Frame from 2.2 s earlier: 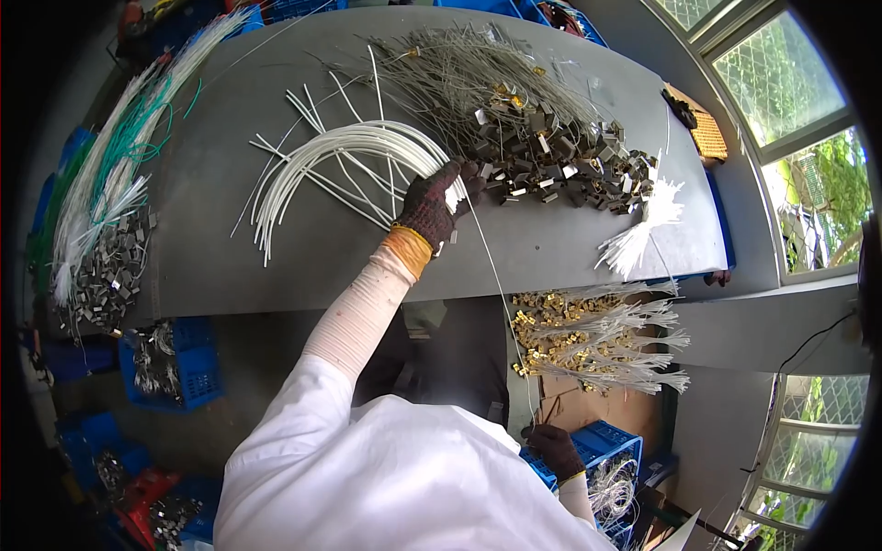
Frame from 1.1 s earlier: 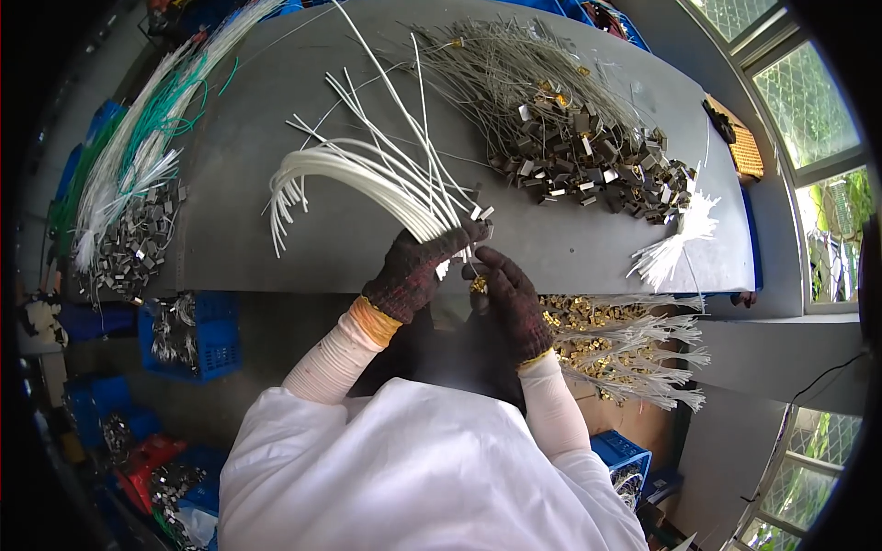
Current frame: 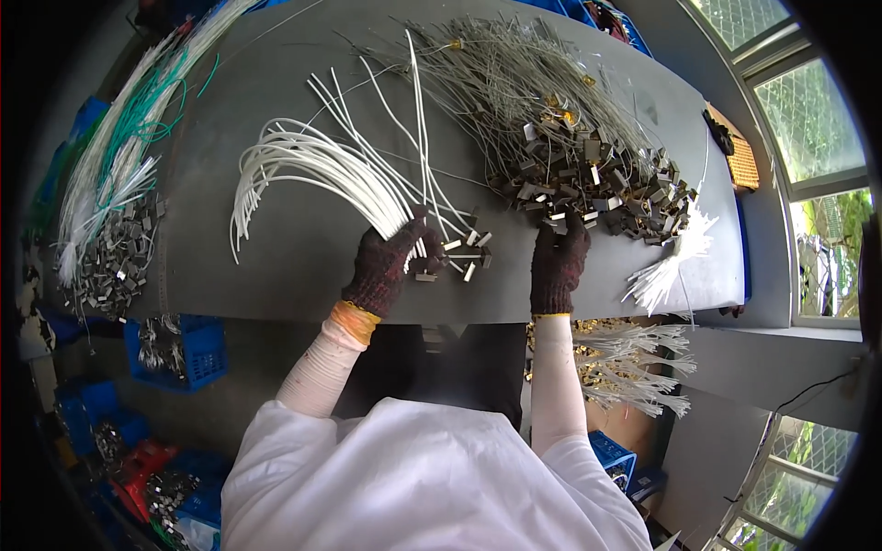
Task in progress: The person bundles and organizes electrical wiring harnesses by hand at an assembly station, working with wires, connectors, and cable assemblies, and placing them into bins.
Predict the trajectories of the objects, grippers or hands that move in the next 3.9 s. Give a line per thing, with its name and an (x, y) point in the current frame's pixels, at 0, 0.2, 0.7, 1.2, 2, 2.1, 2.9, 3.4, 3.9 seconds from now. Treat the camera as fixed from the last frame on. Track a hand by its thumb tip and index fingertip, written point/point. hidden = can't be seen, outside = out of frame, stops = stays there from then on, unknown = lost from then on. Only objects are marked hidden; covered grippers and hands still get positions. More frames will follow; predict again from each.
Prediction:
bundle of white sleeves: (324, 158) (359, 155) (403, 145) (439, 158) (381, 148) (379, 148) (366, 190) (338, 164) (439, 166)
wire with metal end block: hidden (518, 133) (546, 180) (547, 305) (523, 306) (521, 309) (422, 178) (425, 159) hidden
wire with metal end block: hidden hidden hidden hidden hidden hidden hidden (585, 186) (591, 274)
left hand: (421, 223)/(428, 218) (459, 231)/(466, 229) (499, 227)/(506, 227) (537, 226)/(547, 227) (489, 190)/(496, 187) (487, 194)/(496, 193) (470, 305)/(490, 278) (440, 237)/(442, 240) (554, 253)/(558, 253)
right hand: (544, 220)/(564, 208) (540, 187)/(551, 187) (543, 253)/(543, 245) (533, 444)/(532, 441) (537, 445)/(537, 442) (538, 443)/(537, 440) (496, 313)/(511, 273) (576, 229)/(593, 221) (544, 389)/(542, 379)

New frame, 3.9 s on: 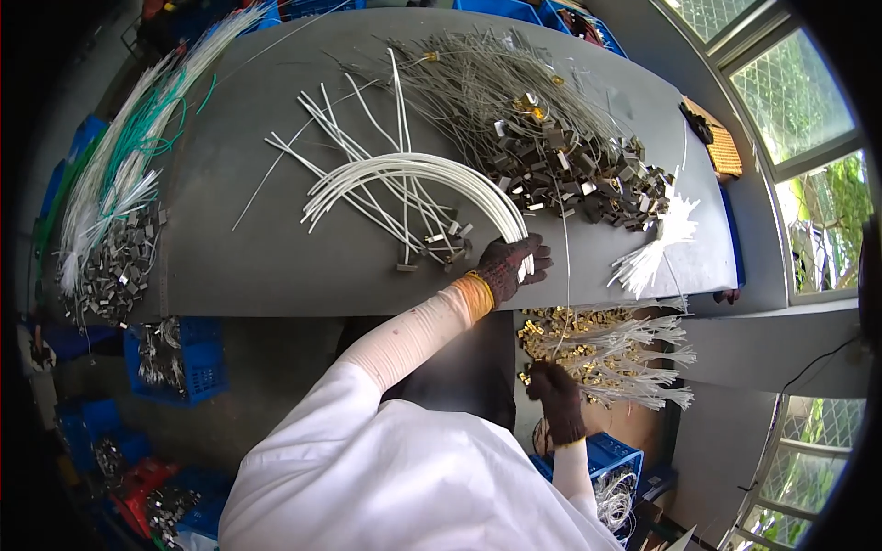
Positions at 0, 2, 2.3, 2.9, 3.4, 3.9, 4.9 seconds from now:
bundle of white sleeves: (420, 165) (335, 169) (321, 158) (389, 169) (406, 164) (372, 150) (342, 189)
wire with metal end block: (566, 248) (409, 150) (425, 143) stops
wire with metal end block: hidden hidden (474, 123) (495, 211) (523, 295) (508, 291) (429, 147)
left hand: (533, 238)/(538, 240) (429, 241)/(431, 222) (416, 228)/(421, 226) (497, 245)/(501, 244) (507, 220)/(514, 222) (477, 183)/(484, 184) (443, 267)/(456, 227)
right hand: (536, 375)/(534, 367) (470, 262)/(488, 228) (499, 191)/(495, 175) (509, 299)/(514, 283) (540, 453)/(540, 441) (537, 452)/(537, 442) (468, 315)/(476, 279)

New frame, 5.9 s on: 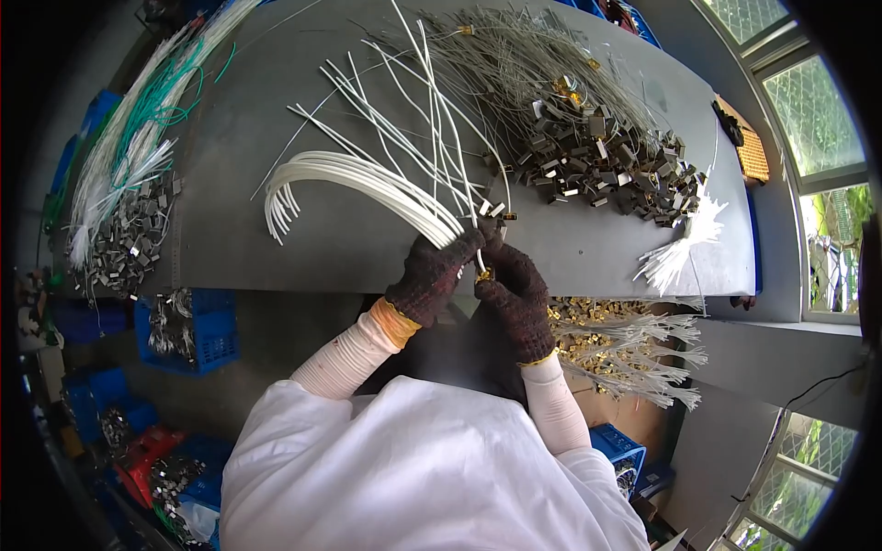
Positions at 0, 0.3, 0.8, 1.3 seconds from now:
bundle of white sleeves: (365, 176) (320, 142) (346, 152) (302, 109)
wire with metal end block: hidden hidden (558, 171) (559, 230)
left hand: (473, 262)/(486, 223) (427, 196)/(433, 197) (459, 220)/(461, 205) (413, 188)/(414, 187)
right hand: (480, 286)/(492, 248) (524, 227)/(544, 200) (558, 255)/(566, 250) (561, 354)/(561, 354)

